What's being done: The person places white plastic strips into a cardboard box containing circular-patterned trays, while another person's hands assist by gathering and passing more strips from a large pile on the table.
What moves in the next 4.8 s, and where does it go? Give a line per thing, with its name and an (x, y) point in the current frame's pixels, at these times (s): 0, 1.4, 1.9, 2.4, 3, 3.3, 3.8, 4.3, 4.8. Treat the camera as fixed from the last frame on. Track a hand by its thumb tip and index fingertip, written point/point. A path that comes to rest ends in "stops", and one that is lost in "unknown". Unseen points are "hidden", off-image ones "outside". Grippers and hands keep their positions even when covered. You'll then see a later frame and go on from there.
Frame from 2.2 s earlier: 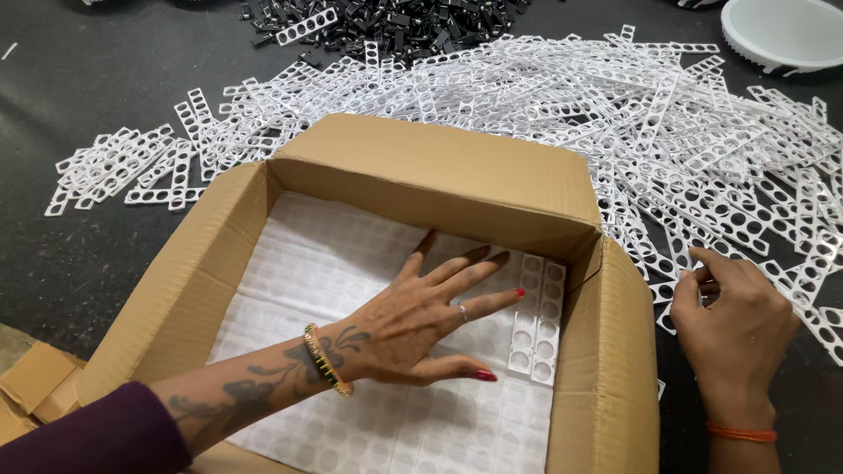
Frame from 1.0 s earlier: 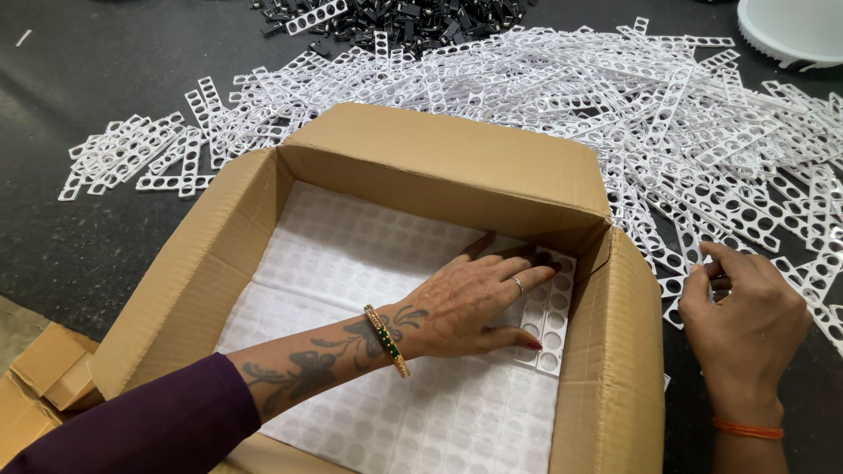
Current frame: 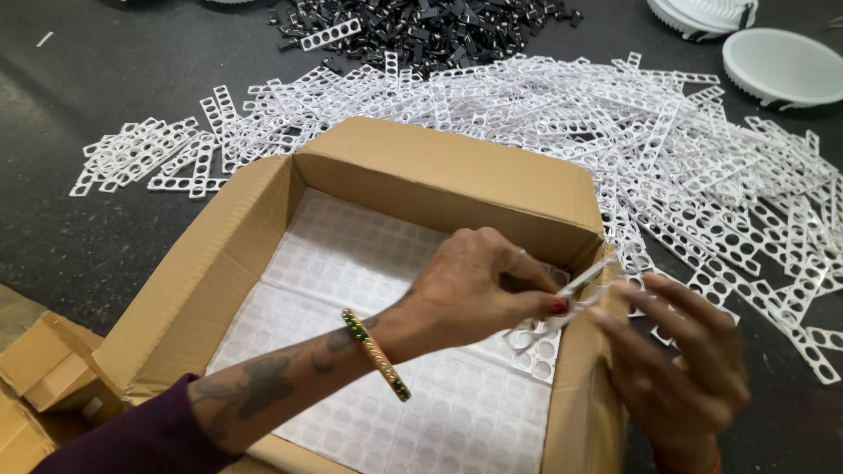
white plastic strip with holes: (564, 300) (514, 312) hidden hidden hidden hidden (511, 315) stops
white plastic strip with holes: hidden (659, 280) (686, 300) (722, 283) (649, 304) (624, 320) (486, 291) (494, 302) (495, 302)
left hand: (554, 305)/(557, 290) (523, 321)/(519, 295) (527, 381)/(563, 339) (547, 387)/(564, 315) (633, 319)/(624, 305) (618, 311)/(605, 274) (485, 292)/(471, 285) (496, 302)/(485, 291) (489, 293)/(491, 292)
right hand: (603, 319)/(603, 314) (676, 309)/(675, 282) (732, 309)/(721, 304) (777, 301)/(771, 294) (684, 301)/(677, 290) (656, 316)/(651, 314) (709, 273)/(714, 265) (687, 317)/(706, 296) (689, 309)/(699, 293)

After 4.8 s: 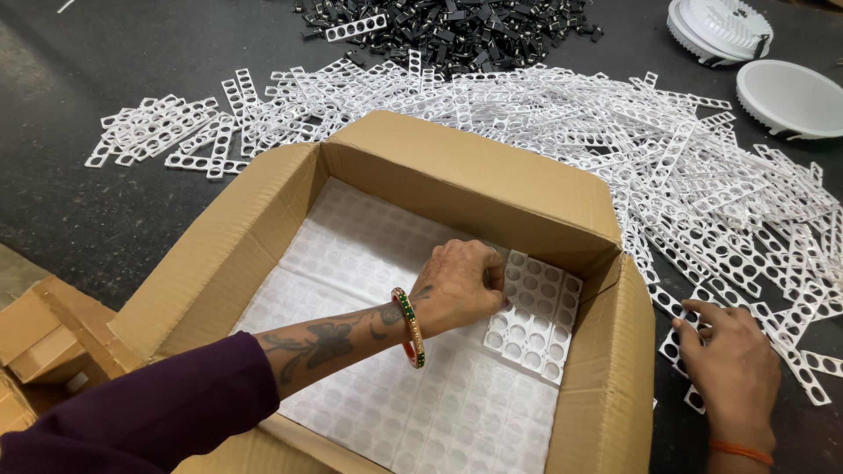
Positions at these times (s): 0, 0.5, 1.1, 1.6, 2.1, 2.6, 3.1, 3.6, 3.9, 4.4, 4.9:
white plastic strip with holes: hidden (691, 318) (710, 294) (501, 295) (487, 305) (488, 299) hidden hidden hidden (490, 297) (490, 297)
white plastic strip with holes: hidden hidden hidden hidden (711, 346) (719, 330) (576, 288) (501, 297) (467, 338) (463, 290) (460, 287)
left hand: (495, 294)/(497, 293) (509, 292)/(501, 285) (629, 284)/(635, 271) (517, 265)/(506, 266) (489, 283)/(482, 280) (483, 272)/(482, 265) (549, 302)/(557, 288) (483, 310)/(496, 304) (440, 350)/(472, 352) (376, 358)/(382, 330) (451, 304)/(431, 314)
right hand: (680, 325)/(690, 310) (695, 327)/(708, 327) (801, 315)/(804, 311) (704, 290)/(722, 273) (691, 334)/(715, 333) (722, 322)/(730, 327) (599, 288)/(592, 281) (543, 293)/(535, 249) (529, 268)/(517, 223) (486, 236)/(483, 225) (497, 232)/(484, 220)

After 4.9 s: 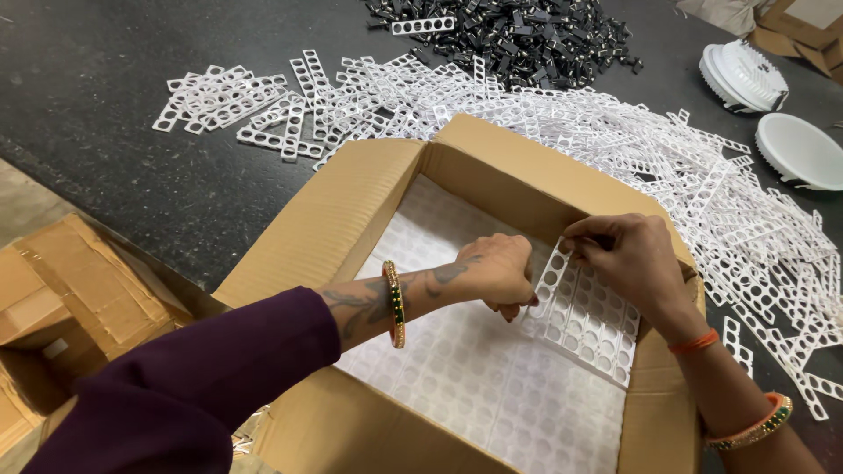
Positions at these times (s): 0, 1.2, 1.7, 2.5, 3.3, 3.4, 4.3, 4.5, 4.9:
white plastic strip with holes: hidden (729, 354) (729, 354) (729, 354) (729, 354) (729, 354) (633, 315) (597, 307) (547, 286)
left hand: (532, 302)/(512, 308) (501, 294)/(492, 268) (508, 318)/(492, 261) (496, 315)/(510, 242) (517, 308)/(508, 252) (530, 312)/(523, 256) (611, 369)/(606, 346) (573, 339)/(572, 323) (531, 319)/(532, 305)
right hand: (578, 241)/(566, 228) (557, 283)/(553, 276) (556, 280)/(555, 277) (559, 274)/(555, 270) (755, 341)/(773, 348) (730, 361)/(759, 370) (647, 321)/(650, 306) (605, 310)/(615, 291) (547, 301)/(551, 285)

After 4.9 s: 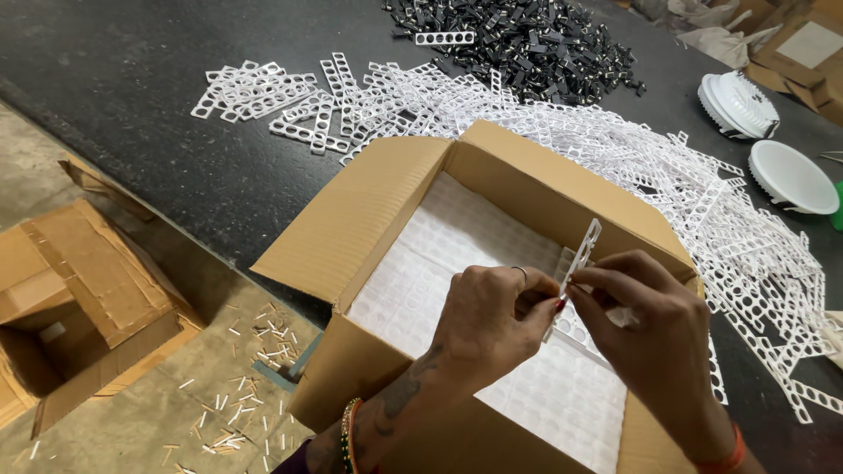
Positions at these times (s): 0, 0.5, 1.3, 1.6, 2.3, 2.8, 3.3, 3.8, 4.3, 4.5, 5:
white plastic strip with holes: (573, 276) (543, 276) stops
white plastic strip with holes: (753, 357) (753, 357) (753, 357) (753, 357) (790, 367) (509, 272) (529, 275) (537, 268) stops
left hand: (559, 304)/(558, 293) (468, 322)/(466, 271) (454, 307)/(475, 234) (450, 302)/(469, 232) (450, 306)/(469, 236) (448, 305)/(467, 235) (476, 298)/(493, 236) (524, 360)/(550, 280) (561, 415)/(570, 380) (555, 421)/(567, 387) (534, 419)/(559, 377)
right hand: (571, 290)/(575, 277) (546, 275)/(548, 275) (583, 270)/(579, 265) (728, 327)/(732, 324) (744, 321)/(761, 306) (529, 277)/(518, 267) (552, 273)/(533, 264) (719, 285)/(743, 275) (676, 279)/(705, 261) (674, 323)/(700, 295) (732, 394)/(730, 371)

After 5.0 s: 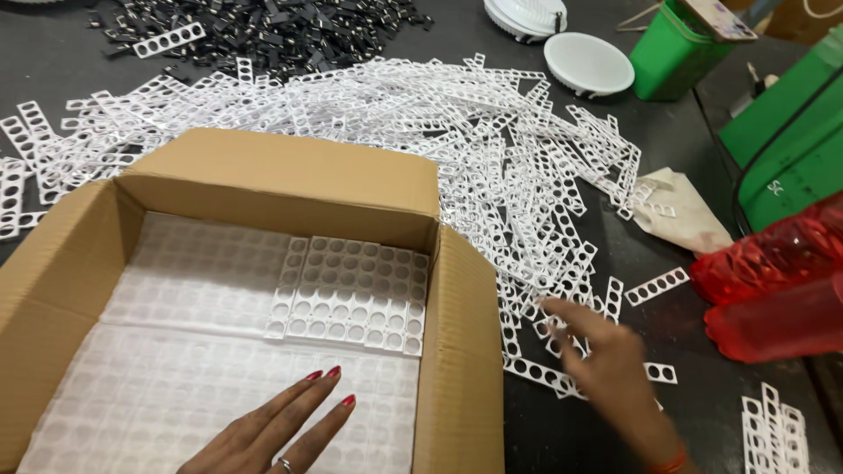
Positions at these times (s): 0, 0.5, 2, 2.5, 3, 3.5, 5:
white plastic strip with holes: hidden (528, 256) (404, 427) (403, 432) (400, 440) stops
white plastic strip with holes: (540, 375) (540, 375) (540, 375) (540, 375) (559, 363) (500, 374) (383, 425)
left hand: (323, 459)/(344, 397) outside/(340, 398) (405, 412)/(393, 410) (402, 420)/(386, 415) (407, 400)/(396, 392) (440, 356)/(450, 341) (383, 400)/(370, 405)
right hand: (549, 328)/(545, 303) (527, 267)/(546, 257) (594, 385)/(586, 378) (555, 368)/(574, 349) (566, 378)/(576, 363) (518, 374)/(527, 350) (561, 388)/(564, 366)

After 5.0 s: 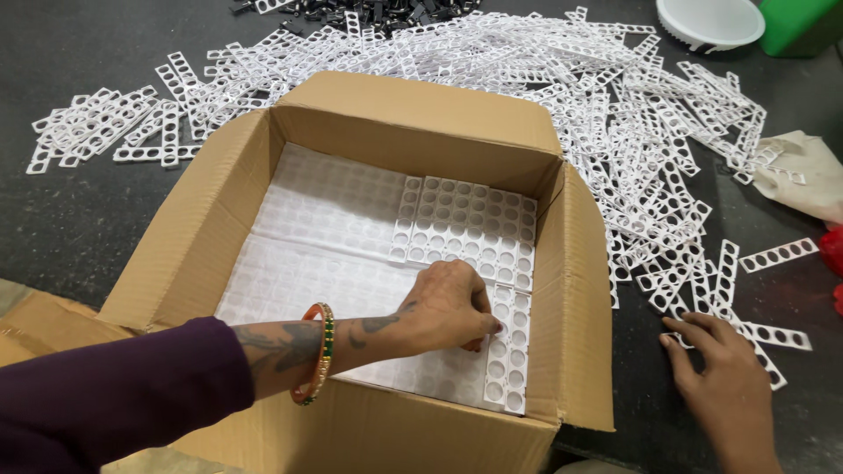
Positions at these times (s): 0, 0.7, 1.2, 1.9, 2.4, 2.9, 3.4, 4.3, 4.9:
white plastic strip with holes: (688, 336) (728, 320) (610, 313) (454, 334) (473, 345) (476, 343) (455, 366) stops
white plastic strip with holes: hidden hidden hidden (756, 346) (736, 335) (735, 333) (765, 307) (493, 287) (446, 308)
left hand: (496, 325)/(483, 329) (494, 326)/(484, 321) (581, 276)/(587, 261) (456, 305)/(456, 309) (468, 327)/(462, 331) (469, 322)/(463, 323) (479, 305)/(473, 308) (483, 274)/(489, 278) (440, 292)/(433, 294)
right hand: (666, 339)/(669, 319) (724, 336)/(744, 318) (640, 298)/(650, 267) (757, 350)/(765, 337) (735, 344)/(738, 326) (728, 338)/(730, 325) (766, 308)/(764, 316) (517, 342)/(497, 322) (651, 333)/(644, 311)

